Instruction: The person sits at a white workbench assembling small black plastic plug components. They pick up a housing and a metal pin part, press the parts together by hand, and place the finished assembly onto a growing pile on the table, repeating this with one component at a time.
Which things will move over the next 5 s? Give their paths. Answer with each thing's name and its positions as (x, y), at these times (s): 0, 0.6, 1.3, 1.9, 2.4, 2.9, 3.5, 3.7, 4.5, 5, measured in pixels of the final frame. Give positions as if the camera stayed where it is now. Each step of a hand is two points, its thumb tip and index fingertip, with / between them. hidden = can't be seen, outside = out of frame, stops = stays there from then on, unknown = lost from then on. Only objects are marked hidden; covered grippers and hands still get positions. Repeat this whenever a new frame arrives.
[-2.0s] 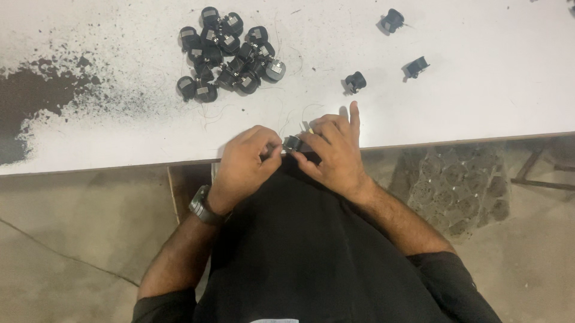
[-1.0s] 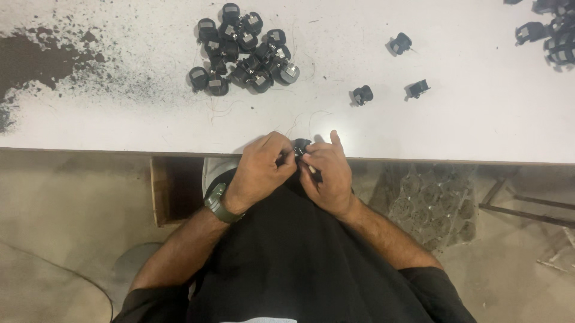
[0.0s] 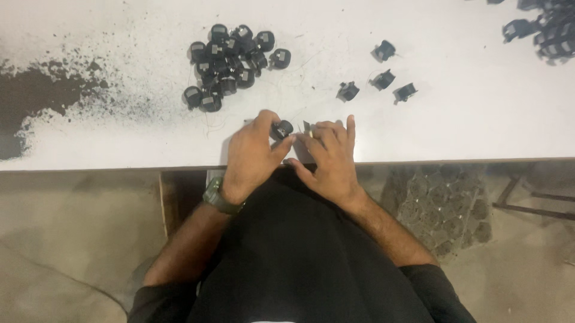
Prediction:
small blade tool with taped handle: (307, 130) (296, 135) (293, 137) (291, 165) (292, 165) (291, 170) hidden hidden hidden hidden
black plastic bobbin with pins: (282, 130) (285, 149) (278, 148) (276, 148) (276, 147) (278, 148) (275, 147) (275, 148) (273, 145) (271, 144)
left hand: (291, 137)/(276, 122) (281, 158)/(280, 149) (268, 163)/(266, 156) (267, 161)/(265, 152) (269, 160)/(267, 153) (271, 158)/(270, 153) (268, 158)/(267, 155) (269, 158)/(269, 154) (268, 157)/(258, 140) (262, 156)/(258, 151)
right hand: (298, 162)/(301, 139) (283, 162)/(287, 143) (282, 161)/(290, 145) (285, 165)/(287, 157) (286, 164)/(285, 157) (285, 166)/(285, 160) (287, 166)/(286, 166) (285, 167)/(286, 166) (291, 152)/(289, 140) (289, 155)/(285, 136)

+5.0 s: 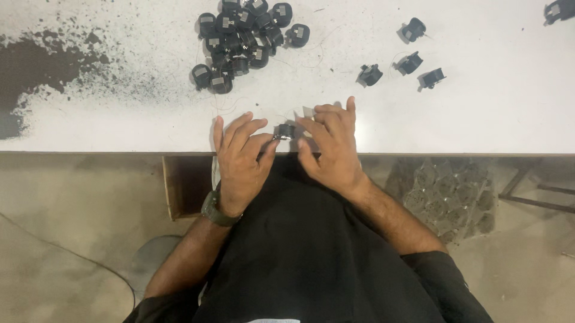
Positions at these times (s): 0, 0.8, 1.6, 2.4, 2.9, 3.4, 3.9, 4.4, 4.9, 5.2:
small blade tool with taped handle: hidden hidden (306, 161) (346, 119) (411, 25) (369, 67) (333, 102) (328, 116) (317, 149) (314, 150)
black plastic bobbin with pins: (285, 132) (286, 145) (295, 140) (422, 42) stops
black plastic bobbin with pins: (297, 35) (297, 35) (297, 35) (297, 35) (297, 35) (304, 39) (322, 118) (305, 129) stops
left hand: (274, 144)/(270, 139) (279, 154)/(276, 153) (285, 150)/(279, 150) (260, 122)/(256, 118) (285, 173)/(276, 172) (281, 89)/(269, 71) (310, 125)/(310, 114) (294, 141)/(295, 133) stops
right hand: (303, 143)/(300, 123) (289, 158)/(294, 140) (302, 159)/(303, 150) (326, 141)/(329, 126) (388, 59)/(395, 35) (294, 44)/(290, 18) (315, 129)/(329, 109) (315, 141)/(318, 127) (311, 149)/(315, 138) (308, 150)/(311, 141)

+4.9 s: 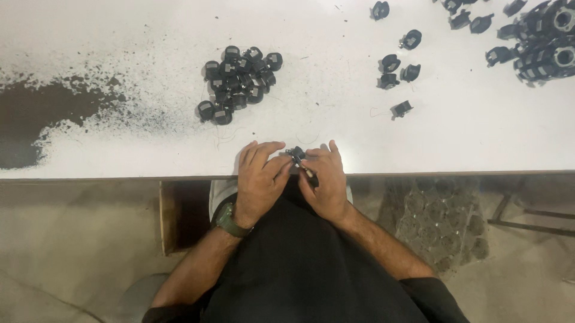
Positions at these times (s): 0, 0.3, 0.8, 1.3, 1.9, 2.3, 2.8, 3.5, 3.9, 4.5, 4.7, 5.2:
small blade tool with taped handle: (307, 172) (304, 173) (306, 175) (308, 162) (310, 146) (309, 149) (305, 154) (305, 180) (319, 165) (345, 137) (319, 146) (304, 138)
black plastic bobbin with pins: (296, 155) (295, 156) (295, 157) (294, 157) (298, 156) (294, 161) (294, 164) (297, 164) (297, 163) (396, 78) stops
black plastic bobbin with pins: (266, 78) (266, 78) (266, 78) (266, 78) (266, 78) (266, 78) (266, 78) (266, 78) (266, 78) (275, 80) (285, 131) (288, 155)
left hand: (288, 165)/(287, 158) (287, 167)/(288, 161) (286, 165)/(285, 161) (285, 166)/(287, 161) (291, 150)/(288, 151) (285, 161)/(285, 155) (287, 171)/(289, 165) (286, 168)/(281, 166) (287, 168)/(282, 167) (283, 88)/(269, 85) (283, 138)/(278, 121) (281, 167)/(281, 142)
right hand: (302, 173)/(304, 162) (299, 174)/(301, 165) (301, 174)/(302, 168) (301, 170)/(298, 168) (298, 168)/(304, 152) (298, 171)/(304, 157) (296, 178)/(302, 162) (300, 179)/(302, 170) (301, 176)/(300, 170) (343, 143)/(344, 134) (325, 161)/(316, 154) (292, 165)/(299, 147)

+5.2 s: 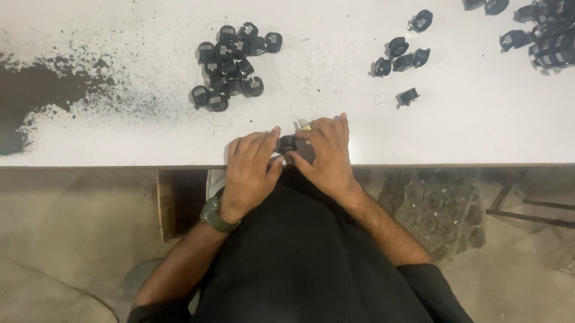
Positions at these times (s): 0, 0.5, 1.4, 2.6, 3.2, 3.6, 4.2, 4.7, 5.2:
small blade tool with taped handle: (304, 126) (306, 133) (304, 166) (296, 172) hidden hidden (297, 136) (294, 141) (292, 147)
black plastic bobbin with pins: (287, 144) (292, 147) (286, 148) (282, 153) (281, 151) (281, 152) (281, 150) (279, 155) (278, 160)
left hand: (279, 157)/(279, 130) (280, 158)/(283, 147) (277, 161)/(278, 154) (275, 164)/(274, 162) (273, 162)/(272, 159) (273, 163)/(273, 159) (267, 158)/(265, 153) stops
right hand: (291, 154)/(298, 135) (294, 161)/(300, 144) (300, 168)/(303, 157) (289, 170)/(290, 162) (289, 172)/(291, 171) (288, 165)/(288, 166) (285, 163)/(289, 144) (282, 169)/(288, 152) (283, 174)/(288, 158)

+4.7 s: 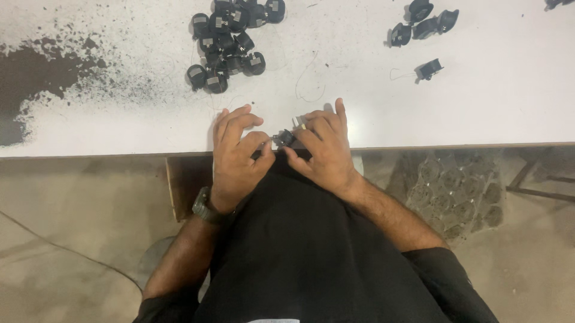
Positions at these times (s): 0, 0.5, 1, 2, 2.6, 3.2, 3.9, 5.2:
small blade tool with taped handle: (301, 122) (299, 129) (306, 162) (344, 112) (302, 117) (303, 120) (318, 116) (315, 149)
black plastic bobbin with pins: (285, 138) (283, 144) (295, 143) (340, 84) (370, 66) stops
black plastic bobbin with pins: (253, 64) (253, 64) (253, 64) (253, 64) (286, 130) (286, 137) (301, 131) (287, 129)
left hand: (267, 145)/(266, 141) (271, 143)/(267, 138) (284, 150)/(278, 151) (275, 82)/(240, 79) (288, 141)/(276, 119) (271, 154)/(268, 151) (282, 164)/(278, 164) (286, 143)/(279, 131)
right hand: (289, 152)/(295, 134) (289, 157)/(294, 141) (300, 160)/(301, 150) (342, 120)/(342, 112) (296, 152)/(297, 125) (297, 147)/(301, 131) (306, 141)/(314, 130) (317, 151)/(325, 138)

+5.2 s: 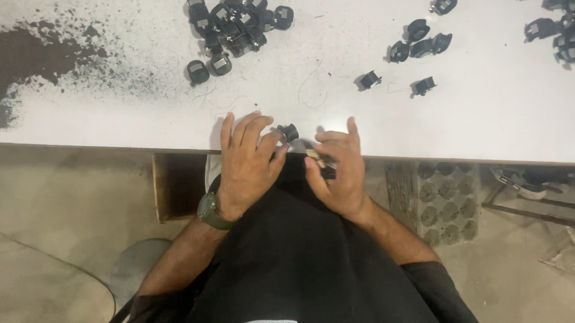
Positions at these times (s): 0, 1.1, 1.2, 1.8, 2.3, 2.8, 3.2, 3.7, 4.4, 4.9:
small blade tool with taped handle: (314, 155) (300, 158) (299, 158) (304, 159) (308, 160) (304, 122) (303, 125) (301, 128) (302, 157) (303, 160)
left hand: (284, 148)/(279, 135) (282, 147)/(281, 142) (280, 146)/(279, 140) (278, 148)/(277, 142) (276, 146)/(276, 113) (287, 140)/(289, 133) (278, 136)/(277, 128) (277, 148)/(280, 141) stops
right hand: (315, 157)/(324, 145) (293, 157)/(295, 147) (293, 156)/(295, 149) (293, 153)/(293, 153) (308, 166)/(301, 166) (289, 147)/(297, 128) (288, 149)/(296, 134) (288, 153)/(295, 136) (297, 158)/(300, 147) (296, 156)/(298, 149)

